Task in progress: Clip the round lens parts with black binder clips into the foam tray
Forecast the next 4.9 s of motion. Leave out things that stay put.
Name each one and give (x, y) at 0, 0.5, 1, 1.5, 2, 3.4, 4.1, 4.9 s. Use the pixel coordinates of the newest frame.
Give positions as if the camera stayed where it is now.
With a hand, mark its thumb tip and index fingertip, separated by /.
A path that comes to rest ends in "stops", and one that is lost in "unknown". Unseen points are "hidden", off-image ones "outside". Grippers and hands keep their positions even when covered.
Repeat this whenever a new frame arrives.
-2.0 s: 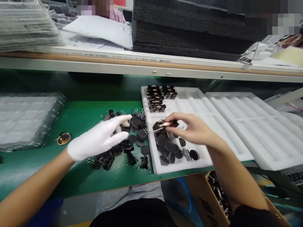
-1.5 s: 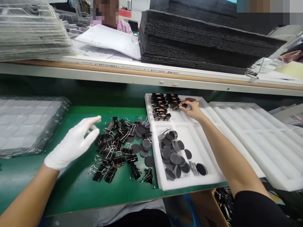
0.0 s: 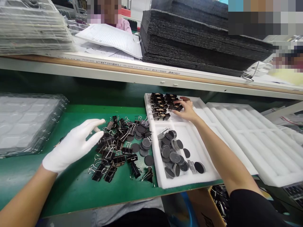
round gold-rimmed lens part: hidden hidden (61, 150) (77, 145) (144, 157) (149, 142) (147, 157) (150, 146)
black round disc: hidden hidden (189, 156) (183, 137) (145, 139) (152, 142) (153, 154) (154, 145)
black binder clip: hidden hidden hidden hidden hidden (137, 136) (139, 130) (148, 138)
left hand: (102, 131)/(104, 121) (86, 127)/(92, 115) (66, 152)/(65, 136) (87, 145)/(76, 120) (143, 141)/(151, 116) (138, 129)/(123, 134) (139, 127)/(123, 136) (144, 137)/(127, 145)
right hand: (171, 110)/(173, 104) (183, 137)/(181, 133) (187, 160)/(186, 153) (181, 139)/(185, 133) (158, 145)/(150, 150) (150, 142)/(146, 138) (152, 158)/(148, 153) (151, 147)/(152, 139)

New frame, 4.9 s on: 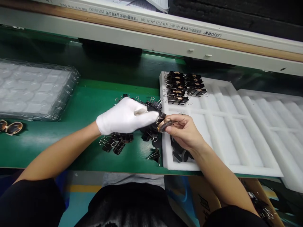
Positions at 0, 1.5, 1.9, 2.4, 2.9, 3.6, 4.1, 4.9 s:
round gold-rimmed lens part: (166, 125) (187, 106) (173, 121) (172, 123) (175, 117) (174, 126) (175, 127) (167, 116)
black round disc: (167, 127) (188, 108) (175, 121) (172, 125) (177, 118) (175, 128) (176, 129) (167, 119)
black binder clip: (160, 118) (176, 113) (169, 128) (169, 126) (168, 125) (183, 127) (184, 128) (177, 117)
black binder clip: hidden hidden (158, 117) (161, 118) (158, 112) (170, 127) (170, 129) (160, 118)
left hand: (156, 116)/(136, 123) (159, 138)/(142, 138) (150, 112)/(137, 122) (162, 126)/(143, 127) (158, 118)/(140, 122) (157, 126)/(139, 130) (159, 129)/(143, 133) (160, 116)/(151, 126)
right hand: (164, 128)/(164, 120) (183, 106)/(181, 107) (171, 122)/(168, 118) (166, 130)/(164, 124) (173, 118)/(171, 116) (167, 134)/(166, 128) (167, 136)/(168, 131) (166, 119)/(167, 111)

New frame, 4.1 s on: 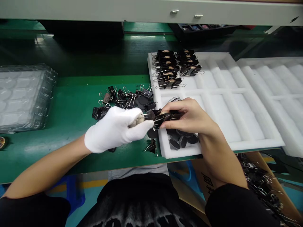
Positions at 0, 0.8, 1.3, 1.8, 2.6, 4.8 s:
round gold-rimmed lens part: (165, 115) (154, 104) (161, 105) (202, 71) (192, 74) (192, 76)
black round disc: (166, 117) (155, 107) (162, 108) (201, 73) (191, 76) hidden
black binder clip: (175, 115) (166, 104) (177, 104) (189, 86) (199, 72) (198, 75)
black binder clip: (158, 120) (146, 108) (152, 110) (170, 92) (185, 76) (185, 79)
round gold-rimmed lens part: (1, 143) (1, 143) hidden hidden hidden (88, 107)
left hand: (147, 120)/(130, 128) (145, 106)/(138, 119) (146, 114)/(146, 105) (131, 100)/(134, 89) (127, 104)/(131, 91) (89, 113)/(90, 98)
right hand: (157, 127)/(158, 121) (154, 108)/(155, 99) (165, 107)/(161, 103) (193, 73)/(195, 70) (195, 75)/(197, 67) (150, 117)/(151, 111)

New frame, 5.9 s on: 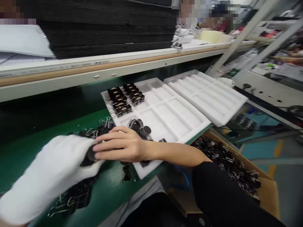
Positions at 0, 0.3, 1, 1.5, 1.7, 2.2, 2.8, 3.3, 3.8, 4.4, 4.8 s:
round gold-rimmed lens part: (90, 155) (99, 153) (107, 147) (110, 141) (113, 148) (112, 144) (113, 149) (111, 142) (113, 139) (110, 145) (109, 149)
black round disc: (93, 153) (99, 151) (108, 149) (111, 141) (114, 148) (113, 146) (114, 150) (112, 142) (114, 139) (111, 146) (110, 151)
black binder clip: hidden hidden hidden hidden (105, 148) (101, 143) (104, 142) (93, 145) (105, 147) (102, 141) (105, 141)
left hand: (96, 155)/(92, 150) (99, 151)/(94, 148) (110, 152)/(95, 163) (109, 182)/(112, 189) (97, 163)/(91, 175) (99, 150)/(100, 167) (108, 152)/(98, 164) (94, 154)/(75, 168) (103, 156)/(82, 169) (98, 151)/(85, 160) (102, 150)/(95, 152)
right hand: (106, 153)/(97, 159) (107, 155)/(97, 143) (106, 153)/(106, 147) (107, 141)/(111, 137) (109, 148)/(112, 143) (106, 150)/(113, 143) (111, 150)/(111, 146) (110, 140)/(109, 137) (109, 139)/(107, 133) (109, 146)/(109, 142) (107, 151)/(108, 146)

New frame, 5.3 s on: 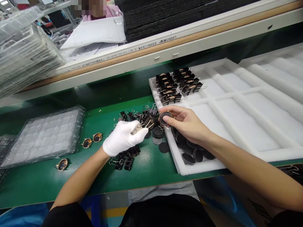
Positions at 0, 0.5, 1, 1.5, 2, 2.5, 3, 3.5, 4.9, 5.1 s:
round gold-rimmed lens part: (165, 118) (162, 121) (166, 117) (171, 112) (169, 115) (171, 116) (161, 139) (162, 142) (165, 129) (164, 131)
black round disc: (166, 119) (163, 121) (167, 118) (173, 112) (170, 115) (172, 116) (162, 142) (162, 145) (166, 131) (164, 133)
black binder clip: (150, 122) (158, 127) (160, 123) (169, 120) (169, 124) (171, 124) (159, 150) hidden hidden hidden
black binder clip: hidden hidden hidden hidden hidden (139, 133) (153, 126) (156, 127) (154, 133) (155, 136)
left hand: (145, 129)/(132, 135) (151, 134)/(139, 142) (146, 126)/(141, 136) (139, 131)/(131, 130) (137, 131)/(131, 133) (135, 134)/(131, 137) (150, 132)/(144, 145) (153, 133)/(137, 141) (148, 138)/(131, 142) (151, 141)/(133, 143)
right hand: (161, 118)/(159, 112) (159, 122)/(159, 116) (165, 114)/(164, 111) (170, 108)/(168, 108) (165, 111)/(163, 115) (165, 111)/(164, 115) (155, 145)/(152, 141) (155, 150)/(152, 146) (159, 133)/(157, 129) (159, 138)/(159, 135)

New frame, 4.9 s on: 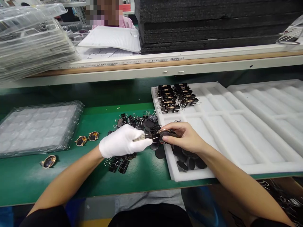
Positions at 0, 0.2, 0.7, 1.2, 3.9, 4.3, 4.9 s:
round gold-rimmed lens part: (167, 134) (165, 137) (163, 135) (157, 128) hidden hidden hidden
black round disc: (167, 137) (165, 139) (164, 138) (157, 131) hidden hidden hidden
black binder clip: (155, 137) (156, 140) (155, 136) (148, 130) hidden hidden hidden
round gold-rimmed lens part: (93, 136) (93, 136) (93, 136) (93, 136) (93, 136) (93, 136) (102, 130)
round gold-rimmed lens part: (49, 161) (49, 161) (49, 161) (49, 161) (63, 171) (75, 164) (89, 154)
left hand: (150, 141)/(133, 143) (151, 144)/(134, 145) (151, 136)/(143, 144) (152, 127)/(142, 136) (74, 167)/(70, 160) (99, 151)/(98, 145) (104, 133)/(101, 127)
right hand: (161, 138)/(159, 133) (160, 142)/(160, 139) (162, 137)/(161, 135) (160, 144)/(161, 112) unknown

